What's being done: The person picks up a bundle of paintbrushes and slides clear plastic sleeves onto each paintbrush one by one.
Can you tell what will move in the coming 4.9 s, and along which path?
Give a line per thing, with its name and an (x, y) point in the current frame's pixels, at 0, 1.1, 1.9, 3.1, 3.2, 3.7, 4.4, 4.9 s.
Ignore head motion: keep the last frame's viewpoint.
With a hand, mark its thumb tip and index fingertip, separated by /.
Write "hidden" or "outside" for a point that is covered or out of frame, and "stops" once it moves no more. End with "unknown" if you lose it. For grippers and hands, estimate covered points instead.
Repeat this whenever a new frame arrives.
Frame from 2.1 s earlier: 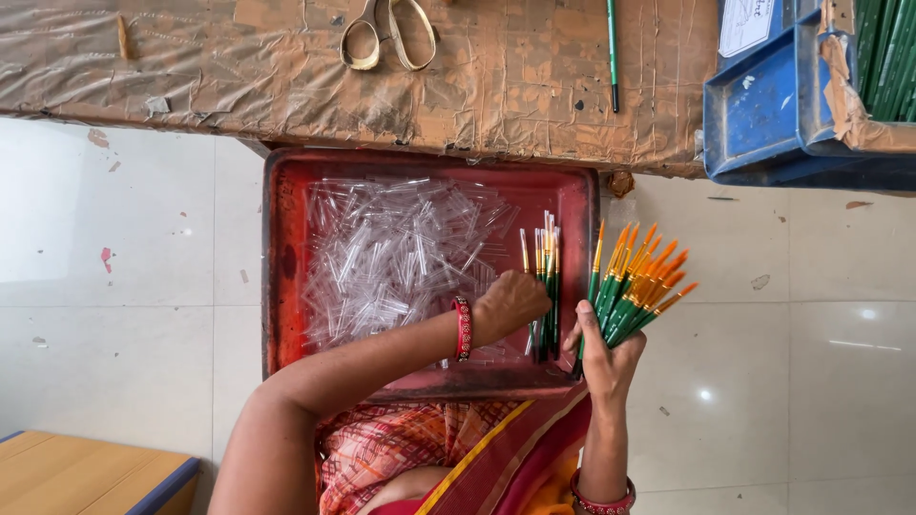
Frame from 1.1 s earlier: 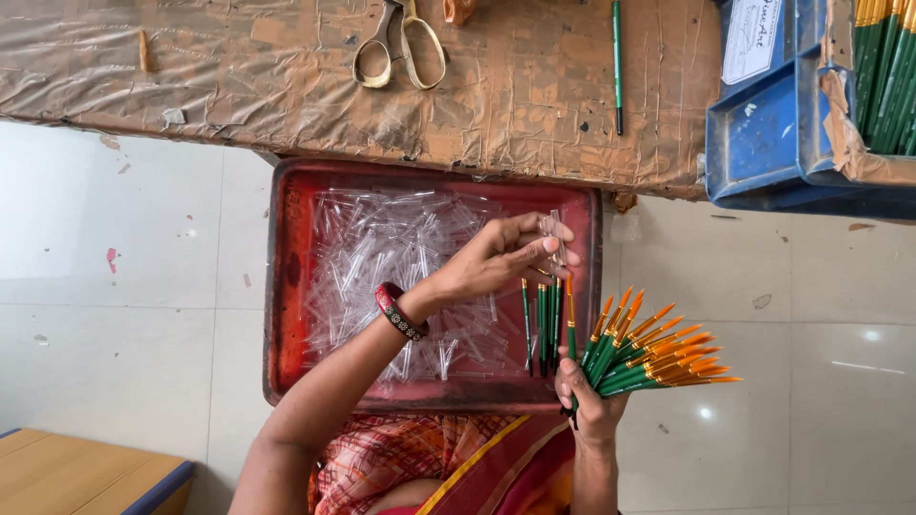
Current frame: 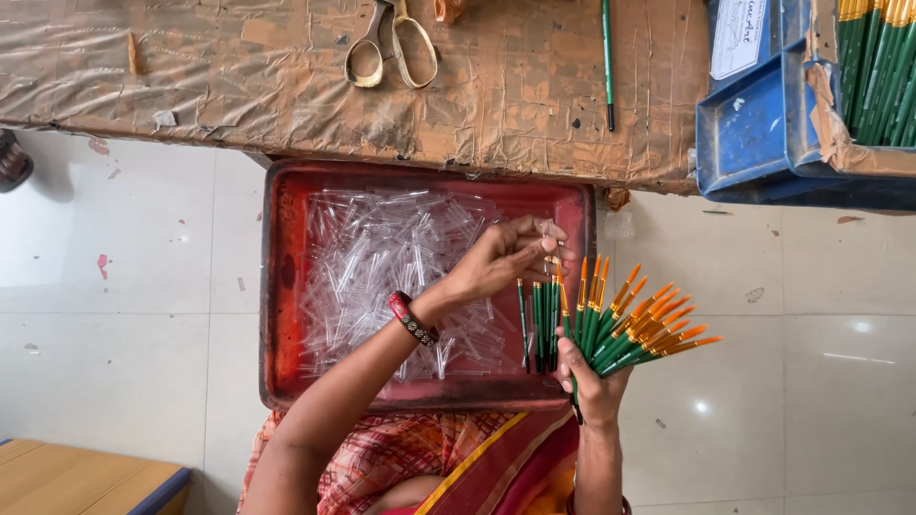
bundle of green paintbrushes: (618, 338) (613, 335) (553, 302) (562, 323) (543, 313) (593, 320) (603, 337) (594, 313)
left hand: (549, 245)/(558, 244) (544, 258)/(556, 255) (517, 280)/(498, 277) (543, 279)/(531, 285) (523, 294)/(514, 295) (516, 295)/(513, 288) (559, 281)/(555, 290) (508, 293)/(505, 297)
right hand: (568, 338)/(570, 331) (568, 337)/(570, 327) (552, 315)/(560, 308) (547, 328)/(555, 325) (547, 327)/(556, 325) (558, 325)/(562, 324) (552, 338)/(551, 328) (563, 321)/(569, 320)

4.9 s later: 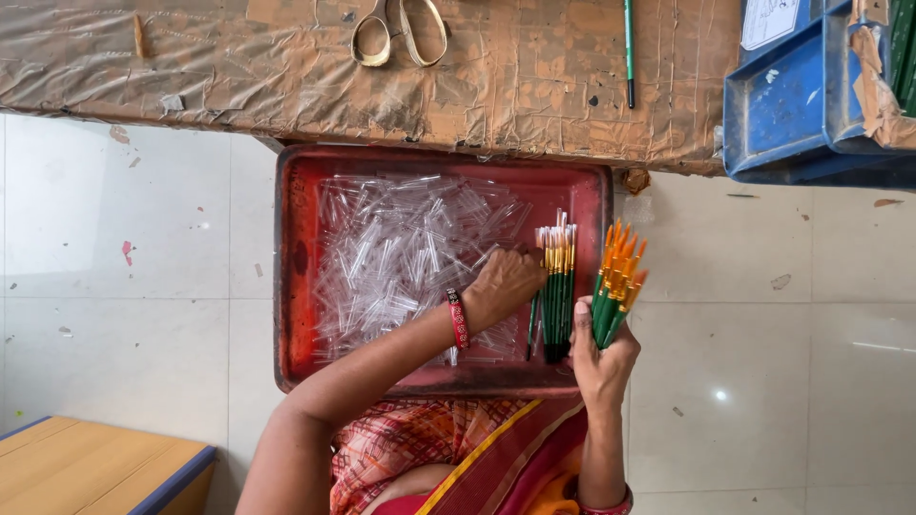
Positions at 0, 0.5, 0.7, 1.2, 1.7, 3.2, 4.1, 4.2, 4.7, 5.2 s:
bundle of green paintbrushes: (613, 298) (637, 321) (642, 335) (586, 291) (624, 282) (626, 304) (578, 310) (573, 301) (625, 313) (635, 313)
left hand: (522, 276)/(520, 280) (563, 264)/(558, 254) (568, 214)/(586, 216) (556, 234)/(556, 229) (546, 249)/(553, 232) (546, 231)/(540, 224) (555, 262)/(541, 258) (514, 248)/(507, 244) (504, 271)/(512, 261) (500, 273)/(495, 281)
right hand: (579, 306)/(586, 305) (584, 324)/(579, 314) (580, 335)/(579, 323) (564, 297)/(575, 289) (573, 308)/(571, 291) (585, 304)/(584, 302) (560, 317)/(563, 309) (566, 315)/(575, 311) (585, 317)/(577, 310) (593, 318)/(585, 302)

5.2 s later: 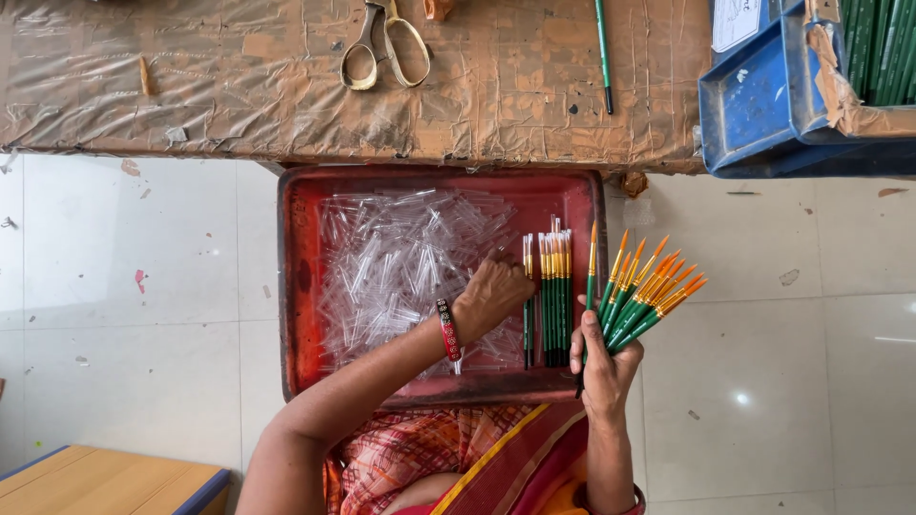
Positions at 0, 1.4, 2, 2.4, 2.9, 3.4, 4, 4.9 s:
bundle of green paintbrushes: (630, 306) (632, 337) (618, 292) (634, 329) (580, 299) (625, 319) (578, 299) (613, 299)
left hand: (501, 280)/(496, 289) (547, 222)/(568, 222) (548, 260)/(543, 248) (540, 217)/(565, 220) (547, 255)/(543, 252) (551, 241)/(570, 239) (536, 263)/(532, 261) (504, 284)/(500, 287)
right hand: (589, 314)/(581, 300) (580, 341)/(578, 336) (588, 303)/(590, 296) (577, 336)/(573, 326) (571, 304)/(580, 299) (574, 329)/(570, 320) (562, 306)/(565, 307) (581, 314)/(573, 298)

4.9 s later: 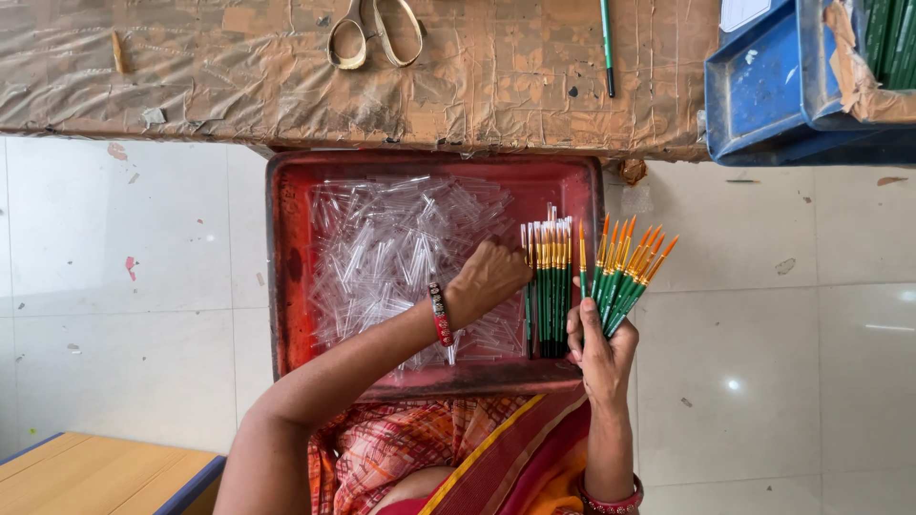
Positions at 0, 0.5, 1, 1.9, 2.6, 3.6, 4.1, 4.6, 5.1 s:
bundle of green paintbrushes: (617, 286) (632, 312) (601, 295) (639, 319) (624, 283) (572, 273) (605, 279) (614, 303) (618, 307)
left hand: (502, 268)/(498, 271) (556, 211)/(578, 211) (572, 245)/(567, 239) (553, 210)/(576, 207) (561, 249)/(555, 238) (517, 274)/(502, 274) (506, 306)/(502, 314) (551, 244)/(555, 232) (554, 217)/(573, 218)
right hand: (583, 302)/(575, 285) (586, 317)/(572, 320) (581, 302)/(574, 305) (588, 329)/(586, 318) (598, 295)/(591, 288) (568, 289)/(577, 285) (582, 294)/(576, 281) (575, 312)/(562, 307) (578, 315)/(562, 312)

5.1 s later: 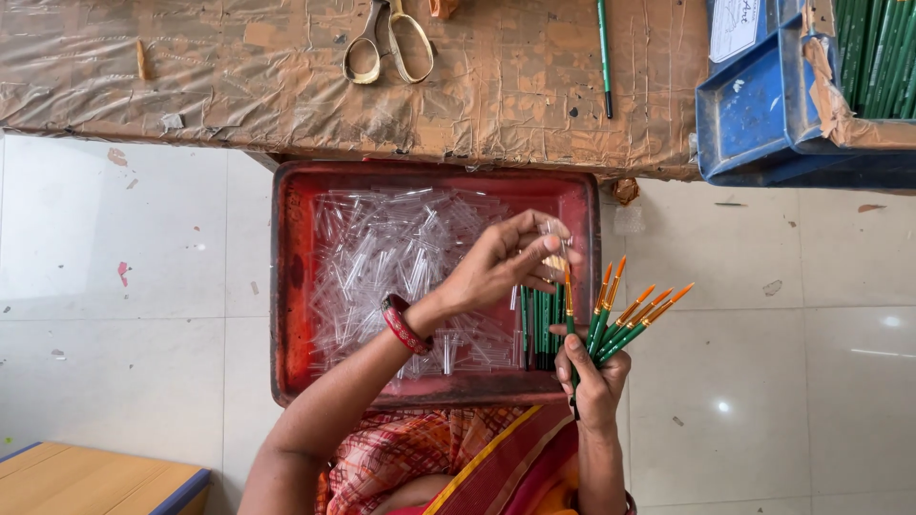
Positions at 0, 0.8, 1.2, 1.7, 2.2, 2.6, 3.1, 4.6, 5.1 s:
bundle of green paintbrushes: (610, 329) (606, 329) (606, 333) (600, 308) (594, 331) (577, 303) (580, 313) (563, 311) (572, 324)
left hand: (551, 241)/(568, 242) (549, 246)/(561, 247) (557, 262)/(566, 262) (548, 274)/(541, 268) (546, 242)/(565, 250) (527, 283)/(526, 284) (536, 284)/(534, 264) (546, 272)/(556, 255) (551, 271)/(552, 275)
right hand: (572, 335)/(556, 332) (574, 337)/(562, 331) (568, 336)/(559, 328) (582, 315)/(574, 302) (566, 343)/(552, 334) (568, 312)/(571, 302) (569, 331)/(555, 318) (557, 332)/(541, 328) (552, 334)/(538, 330)

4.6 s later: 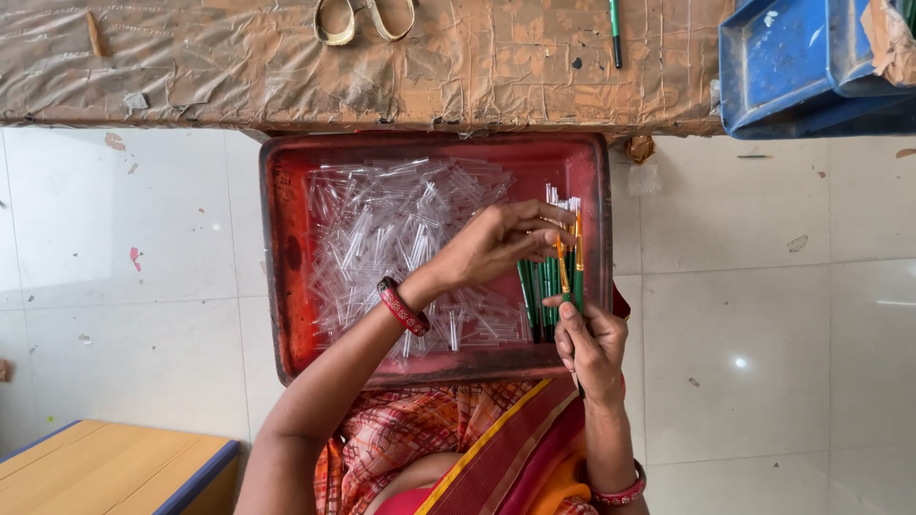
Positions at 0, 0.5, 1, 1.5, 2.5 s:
bundle of green paintbrushes: (574, 283) (584, 297) (622, 277) (613, 269) (575, 291)
sleeved green paintbrushes: hidden (532, 286) (519, 283) (514, 273) (539, 280)
left hand: (554, 242)/(565, 223) (559, 241)/(561, 246) (521, 235)/(496, 228) (532, 292)/(521, 267) (551, 195)/(567, 197)
right hand: (568, 306)/(552, 301) (563, 307)/(548, 303) (590, 288)/(586, 274) (612, 286)/(587, 276) (577, 313)/(560, 300)

